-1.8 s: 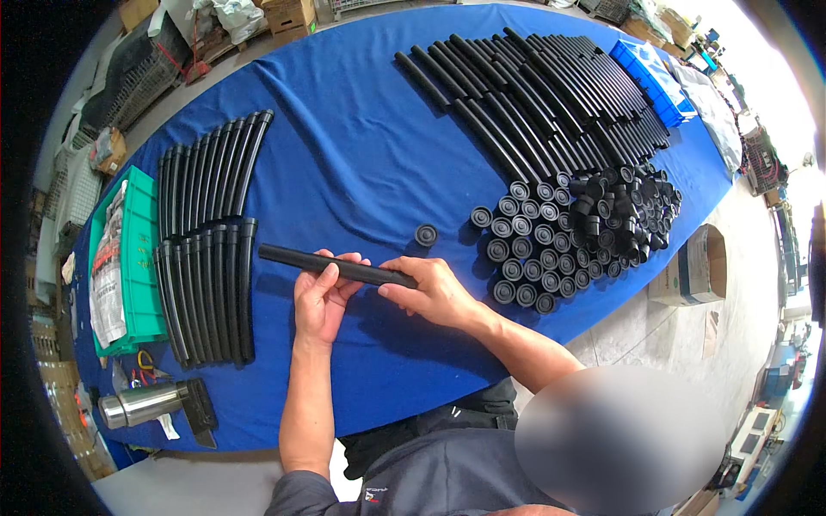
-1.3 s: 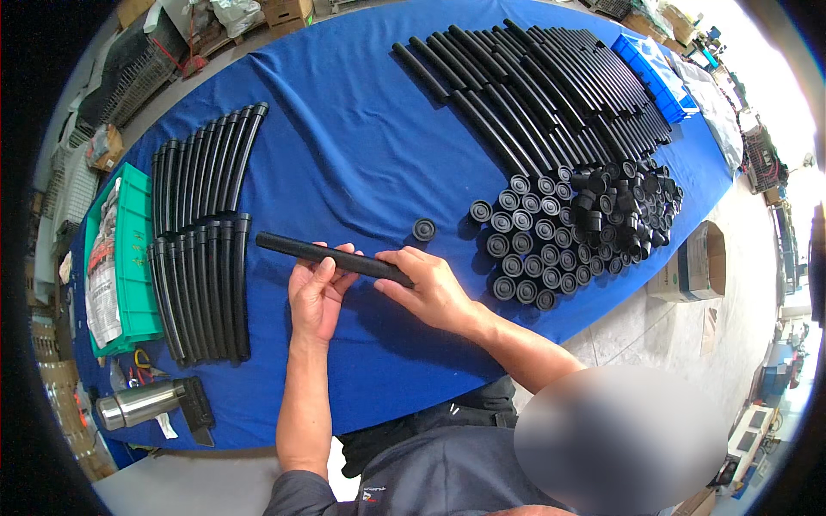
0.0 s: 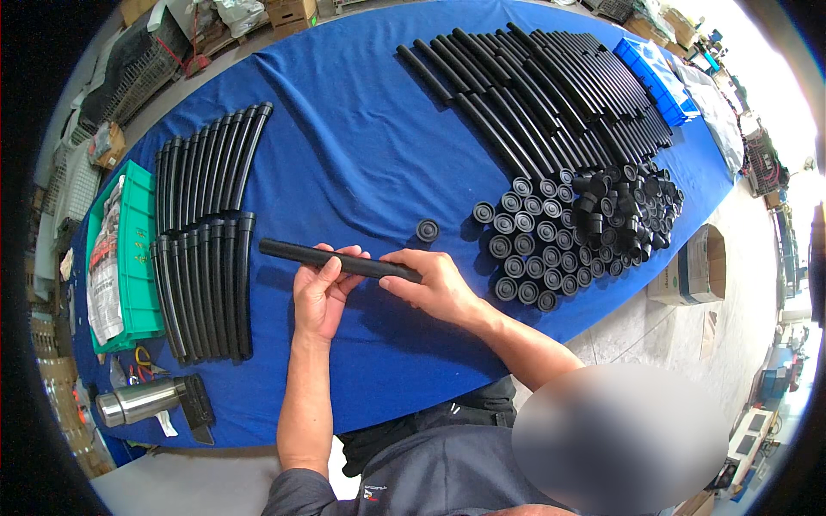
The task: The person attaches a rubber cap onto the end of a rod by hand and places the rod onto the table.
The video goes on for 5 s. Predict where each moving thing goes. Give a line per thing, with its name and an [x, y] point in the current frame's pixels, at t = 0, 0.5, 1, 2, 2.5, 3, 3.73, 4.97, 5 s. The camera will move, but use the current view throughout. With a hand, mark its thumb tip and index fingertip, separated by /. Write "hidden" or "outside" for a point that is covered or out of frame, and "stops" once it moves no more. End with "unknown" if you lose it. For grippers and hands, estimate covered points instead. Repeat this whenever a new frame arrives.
right hand: [386, 286]/[387, 273] [381, 282]/[382, 254] [384, 287]/[383, 264] [385, 287]/[383, 263] [385, 276]/[387, 258] [381, 282]/[384, 251] [386, 285]/[387, 269] stops

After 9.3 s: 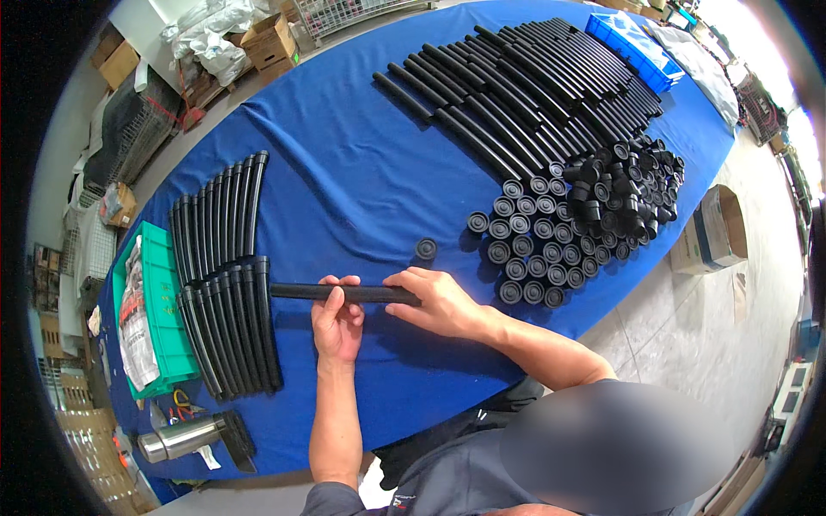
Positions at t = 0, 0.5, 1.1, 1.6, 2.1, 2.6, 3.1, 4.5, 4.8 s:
right hand: [391, 310]/[391, 282] [391, 312]/[390, 289] [391, 309]/[390, 287] [390, 307]/[389, 285] [388, 306]/[389, 284] [390, 316]/[392, 303] stops

